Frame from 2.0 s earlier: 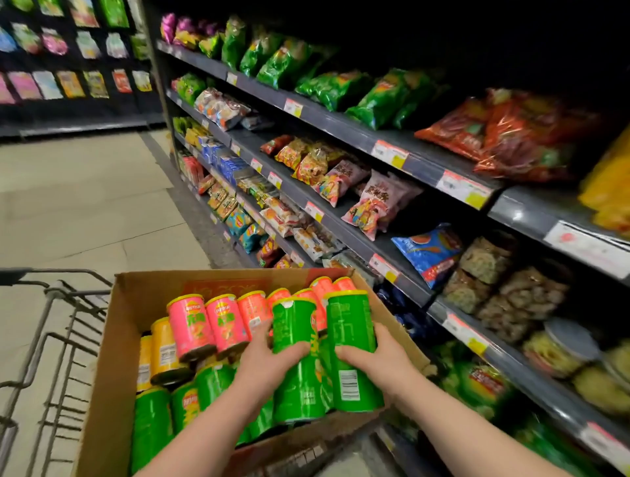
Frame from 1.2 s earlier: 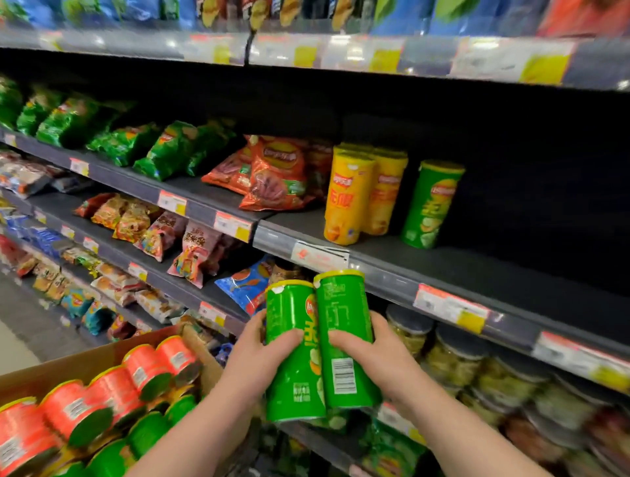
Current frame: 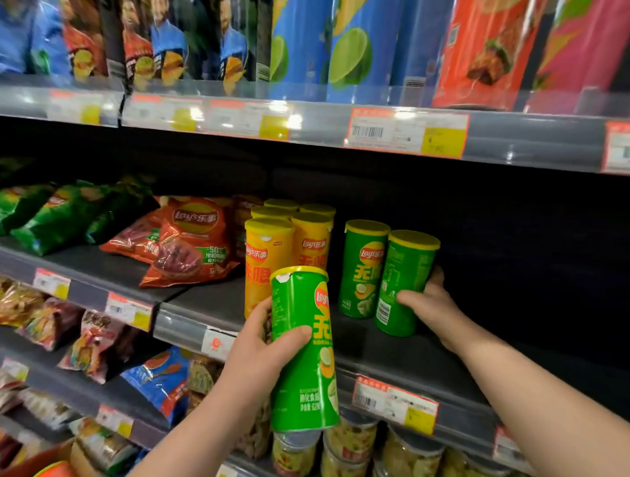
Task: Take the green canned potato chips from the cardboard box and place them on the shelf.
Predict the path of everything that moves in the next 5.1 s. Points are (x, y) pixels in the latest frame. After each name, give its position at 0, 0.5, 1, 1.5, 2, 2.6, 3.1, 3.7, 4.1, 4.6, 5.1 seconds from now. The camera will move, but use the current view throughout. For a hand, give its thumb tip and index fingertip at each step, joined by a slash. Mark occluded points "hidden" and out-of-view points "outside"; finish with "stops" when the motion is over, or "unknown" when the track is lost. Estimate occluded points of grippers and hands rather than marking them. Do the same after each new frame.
green Lay's chip can: (405, 283) (409, 277) (410, 277) (408, 276) (404, 289) (407, 277) (401, 269) (405, 266) stops
green Lay's chip can: (303, 348) (300, 340) (298, 340) (302, 340) (295, 339) (293, 343) (304, 327) (356, 283) (351, 269) (353, 265) (355, 264)
green Lay's chip can: (362, 269) (362, 269) (362, 269) (362, 269) (360, 267) (366, 219) stops
left hand: (315, 329)/(291, 298) (319, 325)/(293, 295) (306, 328)/(293, 295) (320, 327)/(297, 293) (310, 332)/(293, 294) (304, 333)/(289, 297) (309, 318)/(296, 277) (335, 335)/(323, 327) (324, 347)/(311, 356) (323, 358)/(307, 358) (318, 361)/(307, 354)
right hand: (393, 296)/(418, 264) (389, 311)/(419, 287) (394, 309)/(423, 281) (399, 273)/(451, 238) (357, 257)/(356, 219) (401, 273)/(404, 218) (383, 243)/(398, 212) (338, 323)/(368, 296) (332, 304)/(360, 289) (335, 296)/(364, 285) (343, 316)/(359, 298)

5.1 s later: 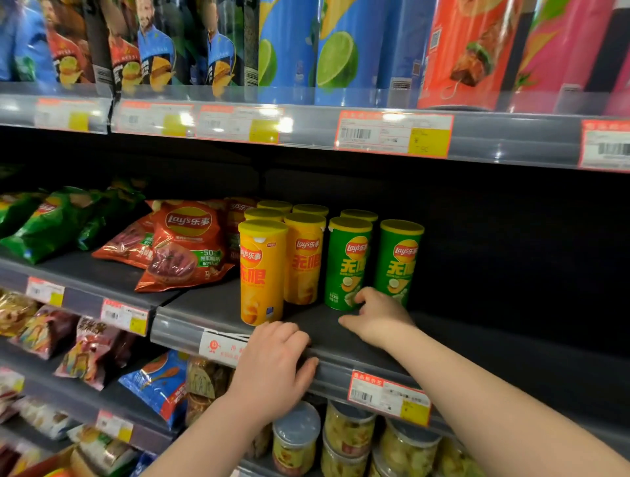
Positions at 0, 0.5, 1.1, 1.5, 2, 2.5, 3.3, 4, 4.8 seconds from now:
left hand: (315, 360)/(304, 354) (298, 437)/(284, 410) outside outside outside outside outside outside outside
right hand: (339, 314)/(353, 296) (291, 405)/(289, 379) outside outside outside outside outside outside outside

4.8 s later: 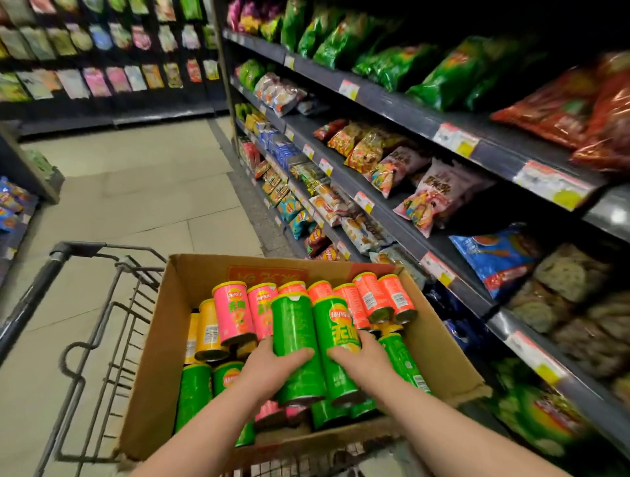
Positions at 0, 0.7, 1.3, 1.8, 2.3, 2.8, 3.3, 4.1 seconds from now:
green Lay's chip can: (341, 348) (578, 364) hidden outside outside outside outside outside
green Lay's chip can: (296, 349) (504, 336) outside outside outside outside outside outside
left hand: (312, 351)/(292, 340) (541, 359)/(505, 322) outside outside outside outside outside outside
right hand: (326, 350)/(342, 336) (560, 364)/(591, 343) unknown

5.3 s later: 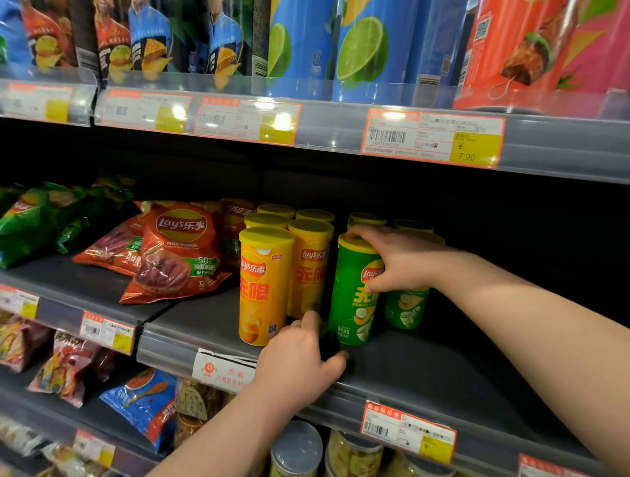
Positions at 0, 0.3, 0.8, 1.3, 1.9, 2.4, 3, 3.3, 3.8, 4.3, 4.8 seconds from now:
green Lay's chip can: (356, 289) (356, 281) (355, 279) stops
left hand: (349, 343)/(322, 311) (348, 341)/(322, 313) (347, 340)/(322, 314) (343, 333)/(324, 313) (324, 405)/(292, 393) outside outside outside outside outside outside
right hand: (363, 285)/(343, 226) (361, 278)/(344, 223) (351, 274)/(345, 226) (376, 283)/(367, 217) (330, 391)/(311, 354) outside outside outside outside outside outside

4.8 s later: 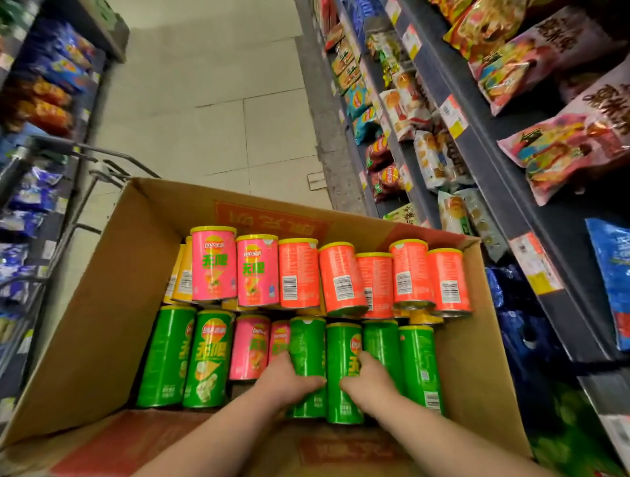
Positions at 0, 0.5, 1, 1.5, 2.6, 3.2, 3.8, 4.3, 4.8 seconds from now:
green Lay's chip can: (345, 373) (341, 376) (340, 370) (351, 388) outside hidden hidden hidden hidden
green Lay's chip can: (308, 367) (304, 368) (294, 370) (282, 392) hidden hidden hidden hidden hidden
left hand: (324, 379)/(295, 356) (321, 379)/(286, 348) (309, 365)/(288, 356) (307, 391)/(288, 376) unknown
right hand: (340, 384)/(351, 356) (328, 387)/(359, 353) (323, 372)/(357, 347) (343, 373)/(353, 375) outside unknown

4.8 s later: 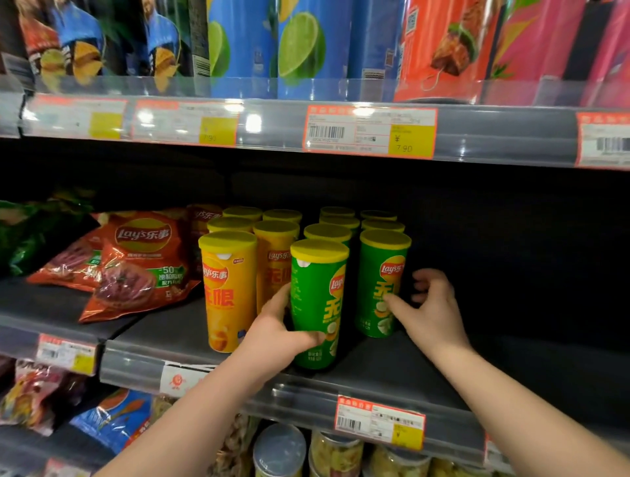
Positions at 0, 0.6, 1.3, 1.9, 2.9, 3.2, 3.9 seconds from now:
green Lay's chip can: (318, 304) (324, 303) (325, 302) (336, 310) hidden hidden hidden
left hand: (324, 331)/(304, 277) (316, 353)/(296, 332) (310, 364)/(291, 370) (316, 457)/(287, 431) outside unknown
right hand: (382, 297)/(406, 273) (319, 346)/(341, 302) (308, 346)/(339, 313) (322, 443)/(316, 421) outside outside outside

